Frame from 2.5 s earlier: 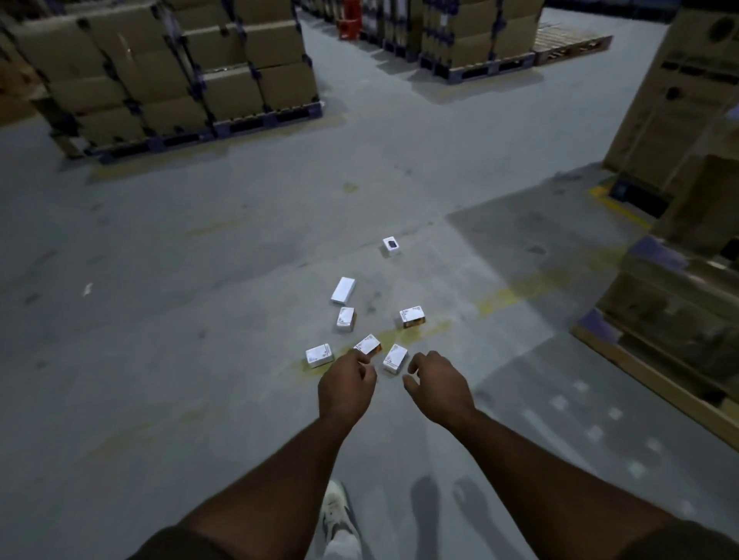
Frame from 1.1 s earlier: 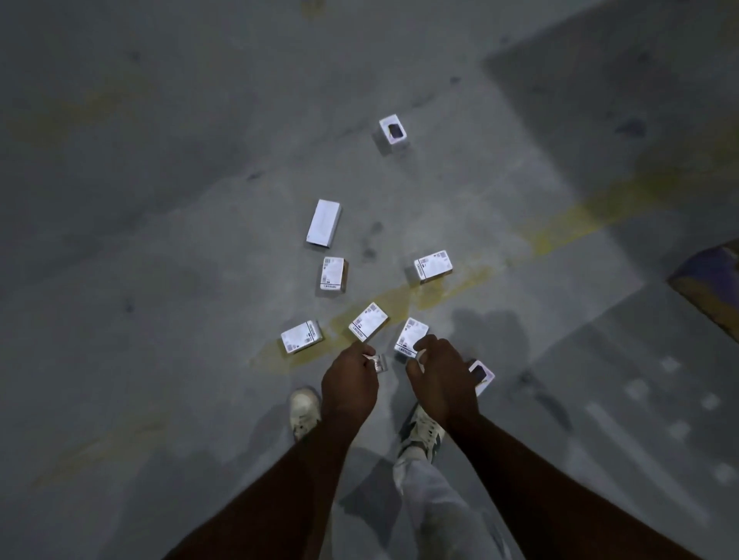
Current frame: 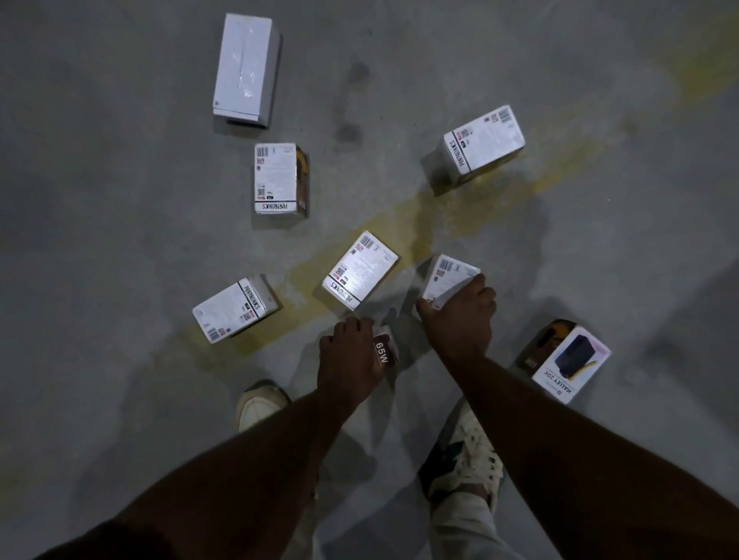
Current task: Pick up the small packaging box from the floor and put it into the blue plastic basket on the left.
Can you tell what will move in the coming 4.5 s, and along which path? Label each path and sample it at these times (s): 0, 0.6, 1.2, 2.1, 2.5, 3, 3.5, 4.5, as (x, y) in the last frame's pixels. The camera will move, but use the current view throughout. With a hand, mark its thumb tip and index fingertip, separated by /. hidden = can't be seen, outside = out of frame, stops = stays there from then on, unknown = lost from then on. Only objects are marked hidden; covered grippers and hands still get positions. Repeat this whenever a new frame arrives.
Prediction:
white Portronics 65W box: (448, 285) (468, 290) hidden hidden hidden hidden hidden hidden
left hand: (380, 357)/(370, 322) (369, 319)/(359, 317) unknown
right hand: (419, 299)/(480, 278) (435, 295)/(499, 284) unknown

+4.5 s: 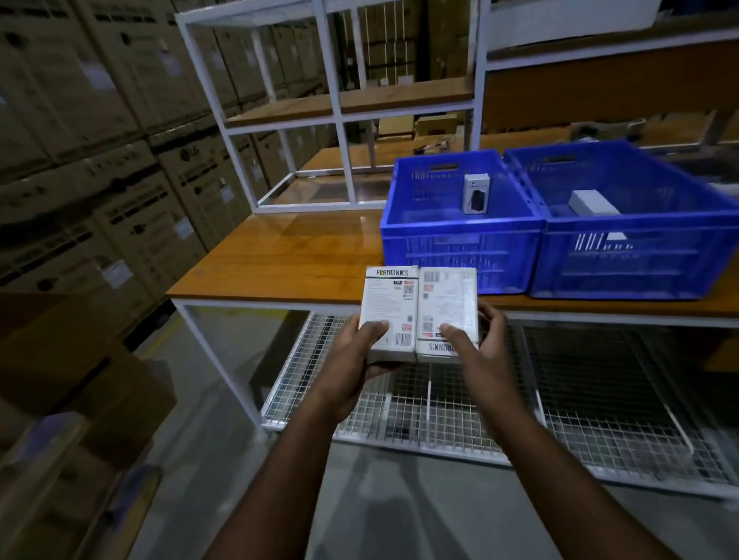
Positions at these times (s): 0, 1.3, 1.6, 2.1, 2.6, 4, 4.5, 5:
white Portronics 65W box: (389, 312) (429, 229) (426, 231) (424, 234) hidden hidden hidden hidden
white Portronics 65W box: (447, 312) (435, 219) (437, 224) (442, 224) (442, 224) hidden hidden hidden
left hand: (390, 319)/(390, 310) (435, 233)/(419, 230) (418, 237)/(417, 232) (427, 223)/(420, 214) (368, 212)/(365, 220) outside unknown
right hand: (447, 319)/(472, 294) (433, 230)/(450, 231) (442, 243)/(448, 240) (430, 219)/(436, 223) (381, 206)/(384, 209) outside unknown

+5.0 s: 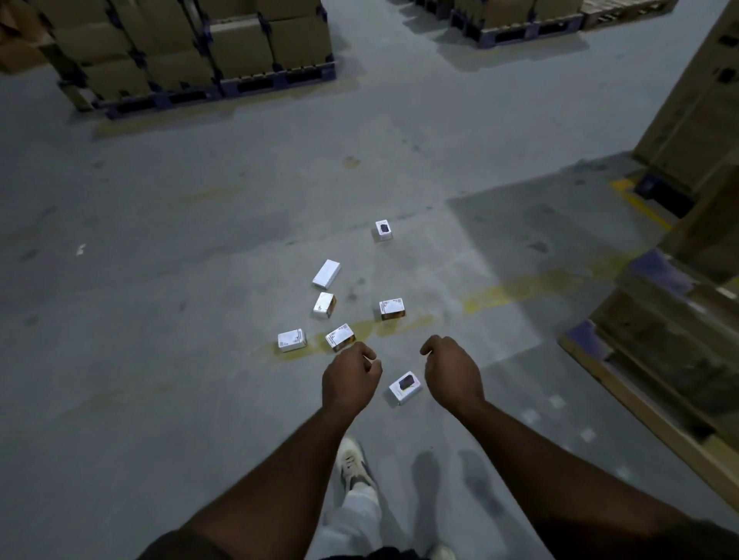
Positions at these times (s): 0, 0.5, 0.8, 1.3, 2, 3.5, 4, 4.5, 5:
white Halley 20K power bank box: (404, 387) (404, 387) (404, 387) (404, 387) (397, 390) (326, 355) (324, 340) (310, 286) (306, 238)
white Portronics 65W box: (341, 337) (341, 337) (341, 337) (341, 337) (341, 337) (335, 339) (336, 322) (330, 278) (332, 230)
left hand: (374, 356)/(372, 356) (369, 309)/(368, 308) (377, 302)/(375, 301) (395, 340)/(391, 336) (391, 374)/(387, 370) (327, 344)/(325, 351) (324, 326)/(320, 338) (307, 271)/(309, 280) (308, 230)/(307, 234)
right hand: (430, 357)/(424, 345) (402, 307)/(397, 302) (405, 299)/(401, 294) (403, 336)/(405, 336) (409, 390)/(399, 379) (346, 336)/(337, 329) (327, 323)/(342, 317) (322, 266)/(335, 271) (328, 214)/(343, 220)

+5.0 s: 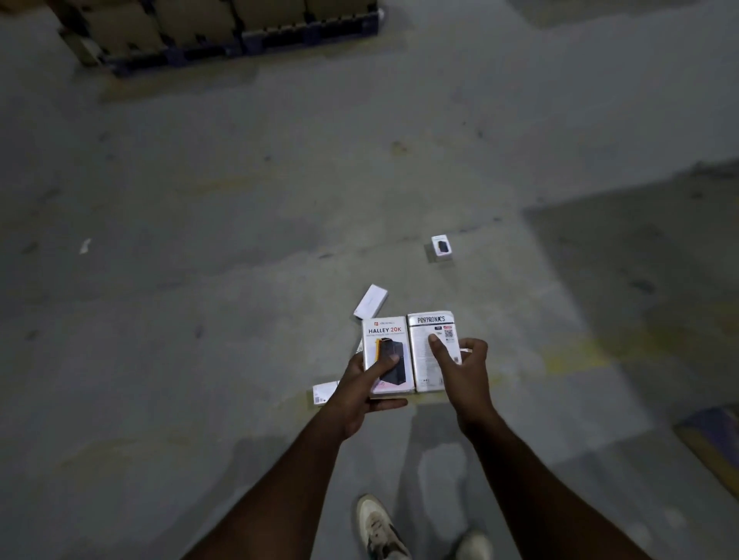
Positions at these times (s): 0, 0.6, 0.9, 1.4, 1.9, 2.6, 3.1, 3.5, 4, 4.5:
white Halley 20K power bank box: (388, 354) (536, 388) (641, 431) outside hidden hidden hidden hidden hidden hidden
white Portronics 65W box: (434, 351) (628, 410) outside outside hidden hidden hidden hidden hidden hidden
left hand: (402, 360)/(393, 354) (558, 408)/(530, 374) (653, 448)/(630, 406) outside unknown
right hand: (437, 337)/(459, 343) (658, 401)/(658, 408) outside outside unknown

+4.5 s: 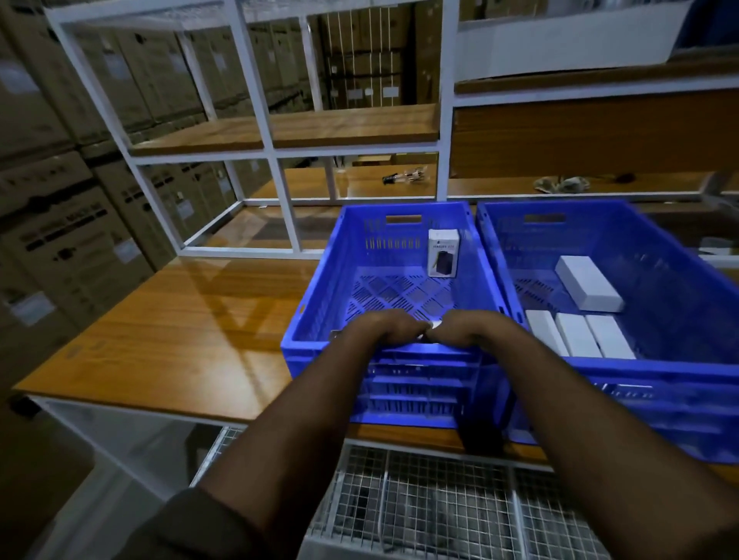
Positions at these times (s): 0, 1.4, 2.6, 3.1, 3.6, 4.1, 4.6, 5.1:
left hand: (430, 324)/(405, 326) (179, 436)/(177, 439) unknown
right hand: (422, 331)/(441, 326) (205, 438)/(207, 426) unknown

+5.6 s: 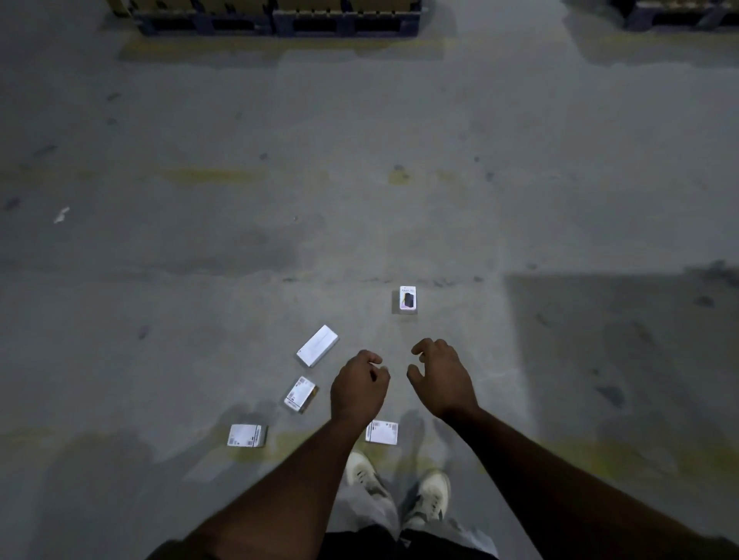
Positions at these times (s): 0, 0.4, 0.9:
left hand: (382, 367)/(380, 362) (398, 304)/(393, 300) (437, 246)/(431, 246)
right hand: (411, 362)/(415, 349) (421, 302)/(426, 291) (451, 245)/(451, 239)

